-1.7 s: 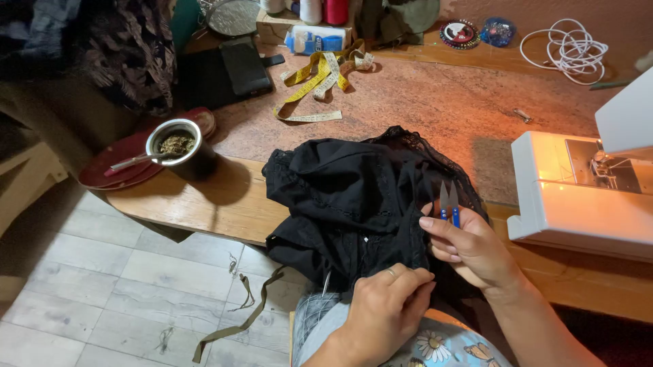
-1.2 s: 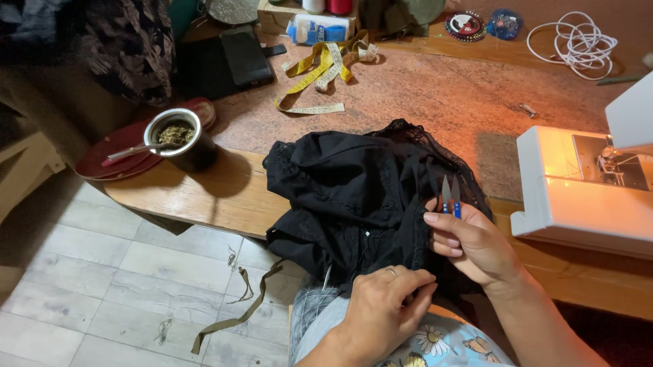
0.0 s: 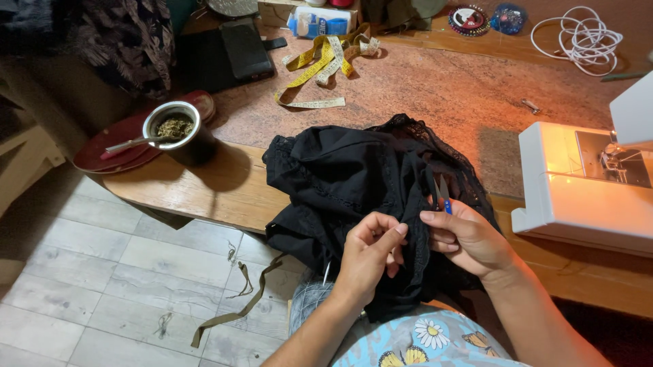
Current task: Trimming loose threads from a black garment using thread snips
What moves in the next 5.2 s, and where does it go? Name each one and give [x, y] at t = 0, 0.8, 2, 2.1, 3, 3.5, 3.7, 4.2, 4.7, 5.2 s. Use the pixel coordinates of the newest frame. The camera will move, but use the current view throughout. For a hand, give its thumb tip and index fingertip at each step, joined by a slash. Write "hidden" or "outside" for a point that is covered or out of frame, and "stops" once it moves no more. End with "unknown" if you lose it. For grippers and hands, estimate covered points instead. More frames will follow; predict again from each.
blue thread snips: [443, 199] [446, 200] [439, 202] [442, 201] [443, 201] [439, 206] [441, 203] [454, 203] [447, 197] [460, 187]
left hand: [405, 226]/[400, 233] [401, 224]/[396, 231] [401, 222]/[395, 237] [401, 222]/[395, 237] [400, 221]/[394, 236] [398, 222]/[395, 233] [391, 213]/[389, 234] [402, 217]/[397, 210] [402, 212]/[403, 208] [401, 213]/[403, 210]
right hand: [424, 216]/[432, 214] [422, 214]/[433, 215] [422, 219]/[432, 217] [421, 218]/[432, 216] [421, 218]/[431, 223] [410, 220]/[412, 212] [414, 216]/[413, 213] [416, 211]/[423, 203] [407, 206]/[416, 190] [429, 183]/[430, 184]

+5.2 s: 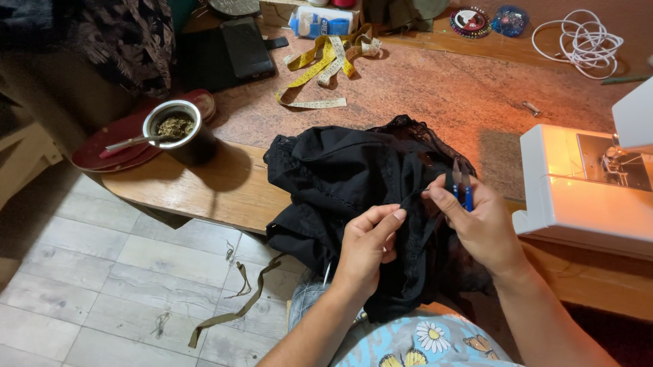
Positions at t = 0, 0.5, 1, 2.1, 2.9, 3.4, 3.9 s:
blue thread snips: [462, 189] [459, 179] [462, 162] [441, 225] [439, 217] [488, 197] [473, 205]
left hand: [403, 214]/[404, 211] [407, 216]/[409, 215] [414, 201]/[397, 176] [412, 184]/[416, 184] [416, 186]/[419, 189] [381, 183]/[383, 182] [209, 240]/[205, 270]
right hand: [432, 185]/[432, 185] [430, 173]/[430, 175] [424, 160]/[425, 163] [445, 211]/[422, 229] [439, 202]/[423, 221] [470, 208]/[466, 209] [435, 221]/[457, 217]

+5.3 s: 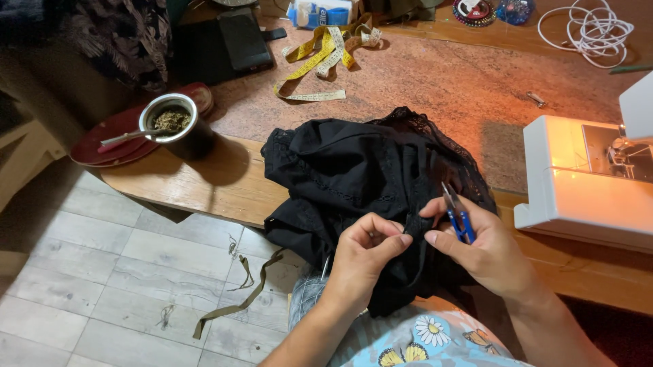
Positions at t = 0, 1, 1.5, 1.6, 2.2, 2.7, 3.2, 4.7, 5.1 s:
blue thread snips: [457, 215] [454, 215] [451, 203] [453, 202] [453, 203] [458, 203] stops
left hand: [409, 238]/[396, 237] [401, 236]/[386, 237] [403, 232]/[386, 234] [404, 228]/[390, 225] [410, 222]/[400, 218] [410, 223]/[399, 221] [410, 224]/[399, 222] [411, 224]/[401, 220] [410, 229]/[401, 222]
right hand: [427, 235]/[426, 218] [426, 229]/[429, 224] [426, 218]/[433, 210] [424, 220]/[436, 208] [425, 222]/[438, 210] [429, 222]/[443, 209] stops

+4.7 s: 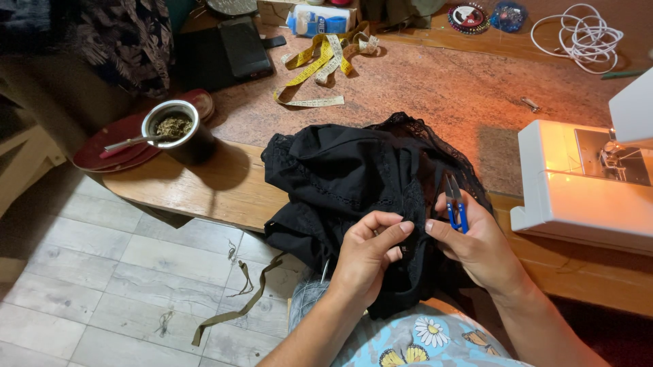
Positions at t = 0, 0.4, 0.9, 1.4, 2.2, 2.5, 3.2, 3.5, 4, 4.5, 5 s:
blue thread snips: [455, 205] [459, 205] [460, 204] [461, 196] [433, 229] [432, 203] [404, 243] [405, 259] stops
left hand: [410, 227]/[400, 223] [409, 231]/[401, 225] [408, 270]/[400, 252] [393, 267]/[383, 266] [365, 242]/[368, 239] [380, 251]/[379, 241] [372, 251]/[377, 242] [374, 253]/[379, 243] [373, 253]/[376, 243] [383, 256]/[380, 254] [384, 255]/[380, 254]
right hand: [427, 223]/[440, 211] [430, 222]/[443, 209] [430, 220]/[444, 207] [430, 206]/[441, 194] [417, 227]/[410, 227] [405, 210]/[409, 204] [408, 254]/[402, 261] [399, 259]/[408, 275] [399, 262]/[406, 267] [399, 264]/[404, 261] [398, 263]/[402, 270]

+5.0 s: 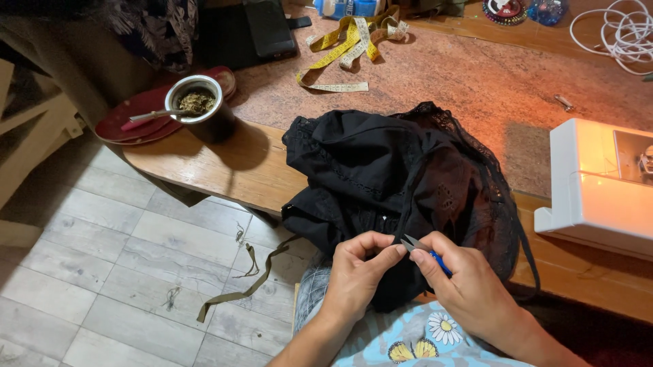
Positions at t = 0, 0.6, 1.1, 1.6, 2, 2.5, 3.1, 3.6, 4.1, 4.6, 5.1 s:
black lace-trimmed garment: [400, 198] [401, 199] [401, 200] [403, 200] [402, 201] [402, 201] [402, 201] [404, 201] [405, 200] [400, 197] [396, 185]
blue thread snips: [426, 254] [428, 252] [426, 254] [428, 255] [426, 255] [432, 255] [430, 257] [431, 256] [446, 231] [494, 204] [443, 99]
left hand: [402, 246]/[399, 245] [399, 240]/[403, 240] [397, 238]/[403, 247] [401, 241]/[409, 247] [400, 241]/[408, 248] [399, 242]/[407, 248] [399, 242]/[406, 250] [401, 242]/[409, 247] [401, 243]/[408, 245] [404, 283]/[402, 276] [385, 230]/[371, 246]
right hand: [417, 255]/[419, 262] [417, 252]/[419, 259] [415, 257]/[424, 262] [418, 258]/[416, 262] [417, 258]/[421, 262] [423, 257]/[431, 260] [420, 259]/[426, 260] [420, 255]/[421, 265] [440, 234]/[433, 250] [472, 203]/[466, 205] [421, 113]/[425, 97]

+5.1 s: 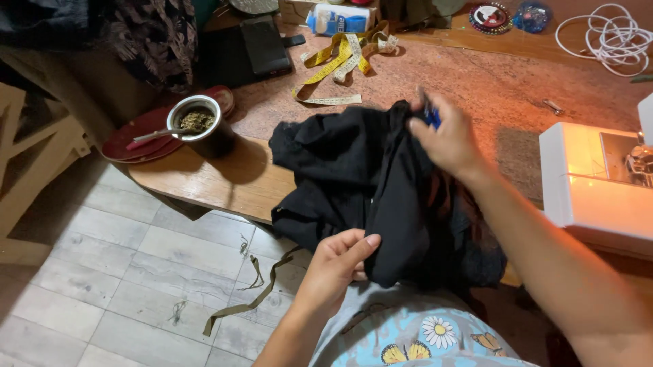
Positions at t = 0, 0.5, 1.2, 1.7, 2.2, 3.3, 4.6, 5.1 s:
black lace-trimmed garment: [388, 194] [391, 189] [433, 151] [431, 75] [425, 59] [388, 186] stops
blue thread snips: [430, 110] [465, 111] outside outside hidden [498, 201] [455, 220] [455, 215]
left hand: [377, 238]/[365, 254] [392, 223]/[398, 205] [449, 31]/[442, 23] outside unknown
right hand: [410, 124]/[412, 108] [435, 121]/[439, 135] outside outside outside [471, 199]/[469, 203] [451, 224]/[455, 232] [448, 212]/[448, 223]

